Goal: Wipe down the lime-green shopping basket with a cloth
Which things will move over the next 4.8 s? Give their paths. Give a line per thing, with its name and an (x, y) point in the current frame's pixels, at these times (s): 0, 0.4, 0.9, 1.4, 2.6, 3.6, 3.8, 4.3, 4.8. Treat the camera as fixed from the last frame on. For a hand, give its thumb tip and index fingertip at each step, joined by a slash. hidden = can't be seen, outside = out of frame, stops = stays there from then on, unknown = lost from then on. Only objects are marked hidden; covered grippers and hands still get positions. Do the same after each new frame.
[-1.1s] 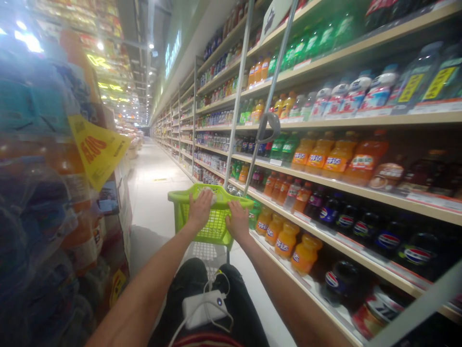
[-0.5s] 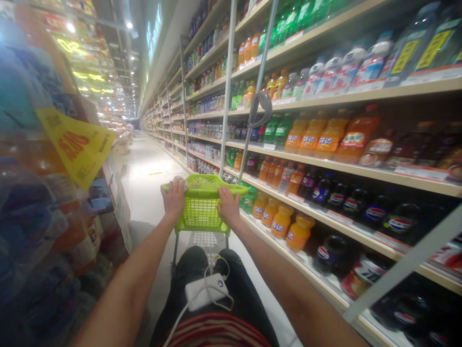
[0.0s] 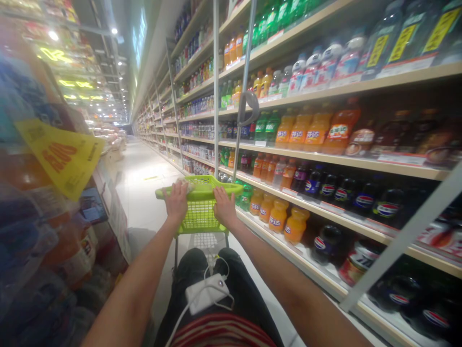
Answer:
small white cloth: (186, 185) (203, 186) (185, 187) (176, 186) (193, 186) (232, 185) (215, 187) (228, 186) (225, 185)
left hand: (187, 186)/(190, 177) (202, 191)/(207, 182) (184, 190)/(187, 181) (176, 190)/(179, 180) (191, 187)/(193, 176) (190, 201)/(187, 181) unknown
right hand: (216, 197)/(213, 182) (217, 197)/(213, 183) (217, 197)/(213, 184) (217, 198)/(214, 184) (213, 193)/(211, 179) (231, 185)/(227, 178) (217, 189)/(213, 180) (227, 186)/(224, 178) (225, 187)/(222, 178)

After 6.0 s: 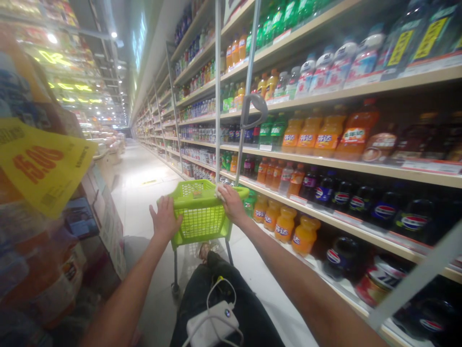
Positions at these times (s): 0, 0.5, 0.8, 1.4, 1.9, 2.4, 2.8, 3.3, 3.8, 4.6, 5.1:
lime-green wheeled shopping basket: (200, 211) (201, 204) (196, 205) (190, 202) (189, 201) (188, 200) (191, 199) (192, 201) (190, 202) (193, 203) (194, 199)
small white cloth: (219, 191) (211, 186) (195, 191) (195, 189) (197, 192) (209, 188) (215, 186) (219, 184) (211, 189) (223, 184) (219, 192)
left hand: (181, 206)/(175, 190) (192, 206)/(190, 190) (193, 203)/(189, 189) (192, 206)/(188, 187) (194, 206)/(190, 187) (198, 204)/(195, 185) (205, 199)/(206, 184) (207, 198)/(210, 185) (203, 202)/(206, 188) (205, 223)/(205, 212) (206, 216)/(205, 202)
right hand: (223, 192)/(217, 182) (213, 187)/(206, 180) (202, 192)/(194, 184) (201, 192)/(193, 184) (204, 196)/(197, 185) (215, 191)/(207, 181) (220, 188)/(214, 180) (222, 185)/(217, 179) (213, 190)/(207, 184) (226, 187)/(219, 182) (224, 194)/(217, 188)

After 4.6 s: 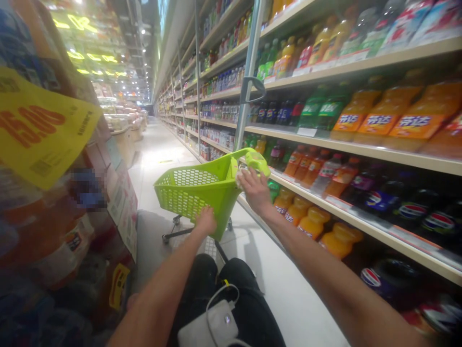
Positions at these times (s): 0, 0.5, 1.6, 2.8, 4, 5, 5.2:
small white cloth: (242, 173) (235, 182) (226, 204) (225, 188) (238, 178) (222, 194) (238, 171)
left hand: (214, 214)/(216, 201) (216, 206)/(217, 190) (216, 207)/(218, 192) (211, 205)/(213, 190) (214, 202)/(216, 186) (209, 201)/(210, 185) (208, 192)/(209, 176)
right hand: (245, 178)/(237, 170) (241, 185)/(233, 177) (230, 206)/(223, 200) (230, 193)/(223, 186) (240, 181)/(234, 172) (228, 194)/(221, 188) (240, 175)/(234, 167)

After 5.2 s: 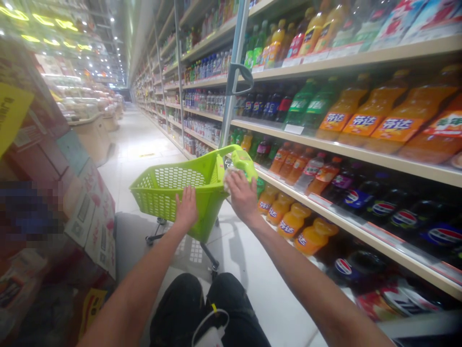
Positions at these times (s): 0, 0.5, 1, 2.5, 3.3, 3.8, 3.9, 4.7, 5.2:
lime-green wheeled shopping basket: (189, 189) (193, 190) (196, 193) (203, 195) stops
small white cloth: (228, 178) (219, 177) (206, 196) (203, 205) (183, 210) (172, 219) (169, 218) (161, 216) (173, 217)
left hand: (194, 201)/(195, 183) (200, 200)/(204, 182) (194, 204)/(195, 184) (174, 215)/(178, 197) (162, 219)/(163, 201) (154, 226)/(157, 207) (152, 226)/(156, 207) (149, 225)/(153, 205) (159, 221)/(164, 202)
right hand: (230, 183)/(223, 174) (220, 182)/(213, 173) (210, 203)/(202, 197) (207, 210)/(198, 202) (187, 215)/(179, 208) (177, 223)/(169, 216) (173, 222)/(165, 214) (169, 221)/(160, 214) (177, 222)/(171, 215)

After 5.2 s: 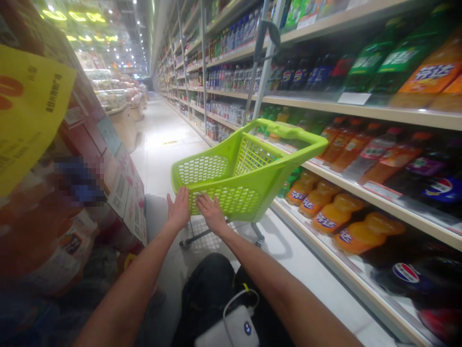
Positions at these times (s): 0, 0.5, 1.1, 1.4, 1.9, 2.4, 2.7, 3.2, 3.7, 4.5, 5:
small white cloth: (199, 198) (216, 193) (223, 179) (223, 187) (228, 188) (239, 177) (237, 187) (259, 180) (281, 174) (300, 160) (299, 155)
left hand: (185, 199)/(189, 182) (198, 197)/(202, 180) (211, 193)/(213, 175) (212, 192)/(214, 174) (219, 191)/(222, 174) (224, 190)/(227, 172) (227, 193)/(230, 174) (243, 193)/(249, 173) (254, 192)/(260, 171) (256, 191)/(259, 167) (245, 191)/(246, 170)
right hand: (203, 202)/(196, 195) (220, 196)/(213, 187) (225, 185)/(219, 174) (228, 190)/(222, 180) (232, 192)/(226, 183) (243, 182)/(237, 171) (241, 193)/(234, 183) (261, 184)/(256, 172) (280, 180)/(279, 166) (299, 163)/(298, 147) (298, 162)/(288, 150)

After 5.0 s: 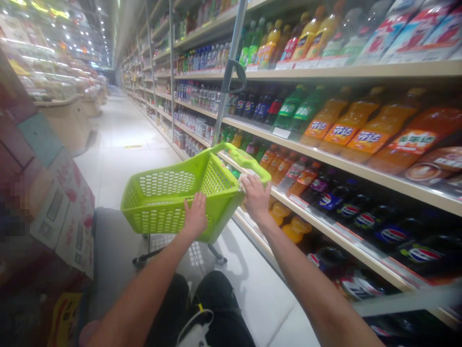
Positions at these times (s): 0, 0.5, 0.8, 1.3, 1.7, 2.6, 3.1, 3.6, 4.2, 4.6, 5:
lime-green wheeled shopping basket: (189, 197) (187, 194) (198, 199) (212, 200) (214, 202) (212, 202) (216, 200) (211, 196) stops
small white cloth: (245, 178) (241, 183) (251, 188) (260, 193) (261, 196) (233, 199) (224, 197) (210, 199) (179, 203) stops
left hand: (203, 209)/(205, 188) (206, 210)/(207, 189) (212, 215)/(214, 193) (192, 218)/(199, 197) (190, 223)/(193, 199) (198, 222)/(204, 199) (228, 202)/(228, 193) (210, 202)/(213, 190) (182, 204)/(185, 192) (174, 205)/(178, 194) (175, 205)/(178, 195)
right hand: (244, 184)/(237, 173) (244, 184)/(237, 177) (253, 189)/(247, 182) (261, 190)/(256, 183) (263, 194)/(257, 187) (235, 201)/(232, 188) (233, 197)/(232, 182) (235, 200)/(230, 187) (212, 208)/(208, 194) (213, 211)/(209, 196) (209, 208)/(208, 192)

